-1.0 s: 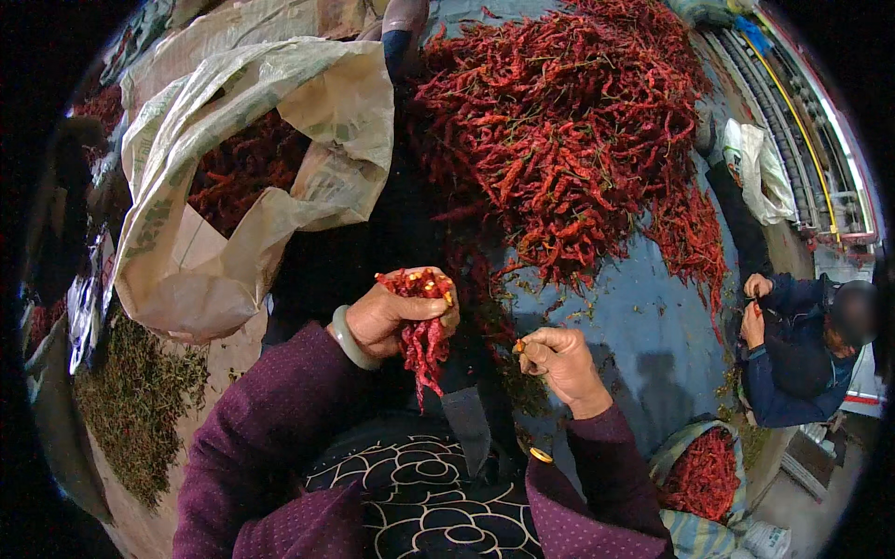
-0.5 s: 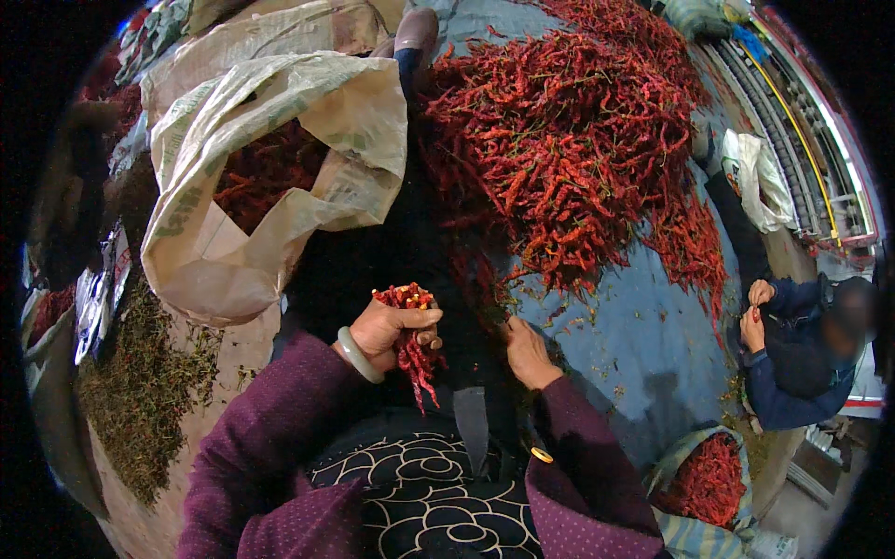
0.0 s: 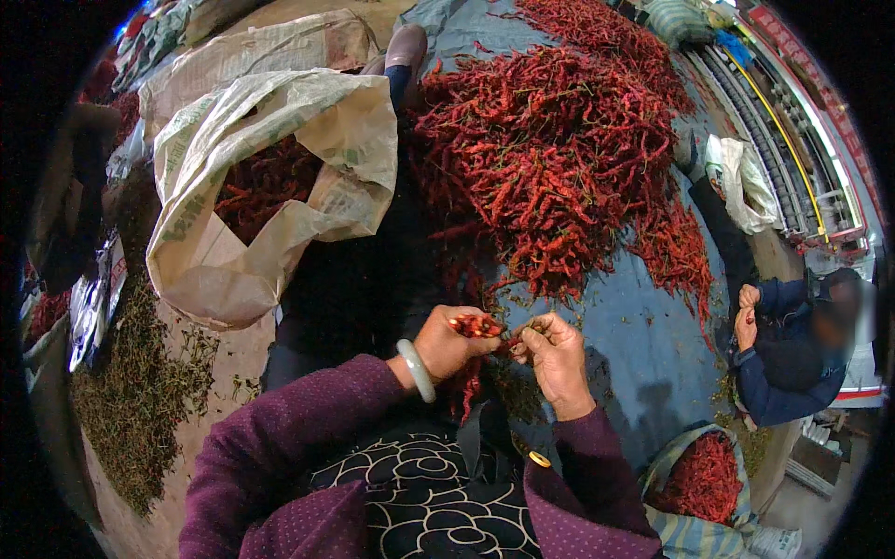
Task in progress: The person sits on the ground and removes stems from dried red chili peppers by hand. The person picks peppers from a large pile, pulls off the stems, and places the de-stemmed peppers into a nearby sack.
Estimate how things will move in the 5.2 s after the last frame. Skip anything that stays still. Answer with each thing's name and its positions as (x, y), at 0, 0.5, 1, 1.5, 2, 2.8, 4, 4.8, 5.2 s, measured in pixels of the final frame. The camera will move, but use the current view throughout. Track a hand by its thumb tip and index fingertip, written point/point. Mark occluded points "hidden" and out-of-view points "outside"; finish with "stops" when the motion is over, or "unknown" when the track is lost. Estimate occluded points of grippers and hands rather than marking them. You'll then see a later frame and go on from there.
bunch of dried red chili peppers: (473, 347) (477, 342) (446, 323) (410, 327) (454, 343) (449, 356) (464, 374) (450, 369) (447, 377)
single dried red chili pepper: hidden hidden hidden (503, 316) (480, 325) hidden hidden hidden hidden
left hand: (494, 342)/(495, 330) (501, 351)/(497, 345) (476, 333)/(473, 324) (436, 314)/(436, 305) (476, 337)/(478, 322) (479, 363)/(478, 353) (466, 379)/(474, 367) (482, 387)/(472, 380) (478, 396)/(474, 390)
right hand: (524, 328)/(525, 327) (514, 330)/(517, 332) (553, 322)/(558, 332) (506, 336)/(509, 330) (499, 321)/(501, 314) (537, 300)/(527, 317) (486, 330)/(479, 338) (475, 379)/(488, 362) (480, 381)/(489, 374)

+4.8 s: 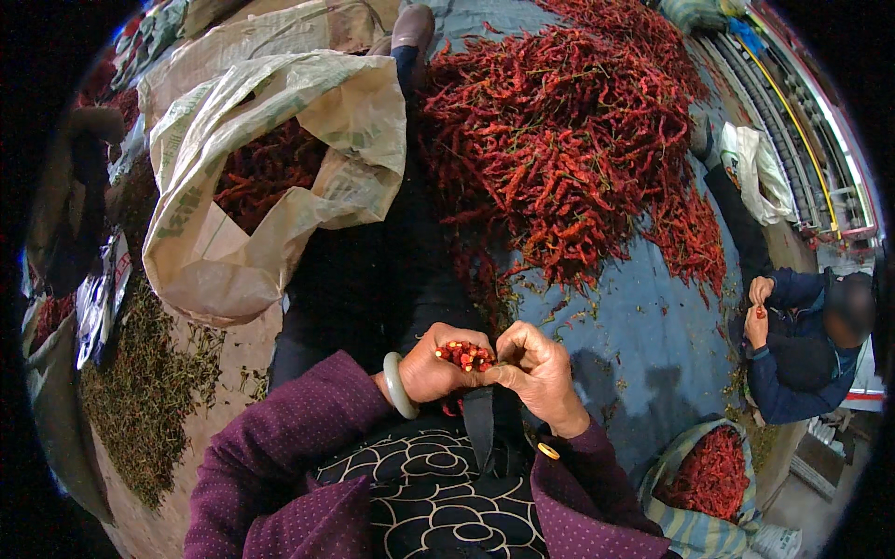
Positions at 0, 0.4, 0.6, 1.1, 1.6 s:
bunch of dried red chili peppers: (463, 362) (460, 371) (457, 367) (456, 362) (426, 359)
left hand: (495, 382)/(485, 374) (492, 391)/(488, 384) (490, 381)/(482, 377) (482, 378)/(476, 369) (449, 360)/(448, 343)
right hand: (489, 373)/(502, 355) (494, 376)/(504, 367) (492, 366)/(504, 365) (506, 364)/(519, 391) (426, 161)/(424, 140)

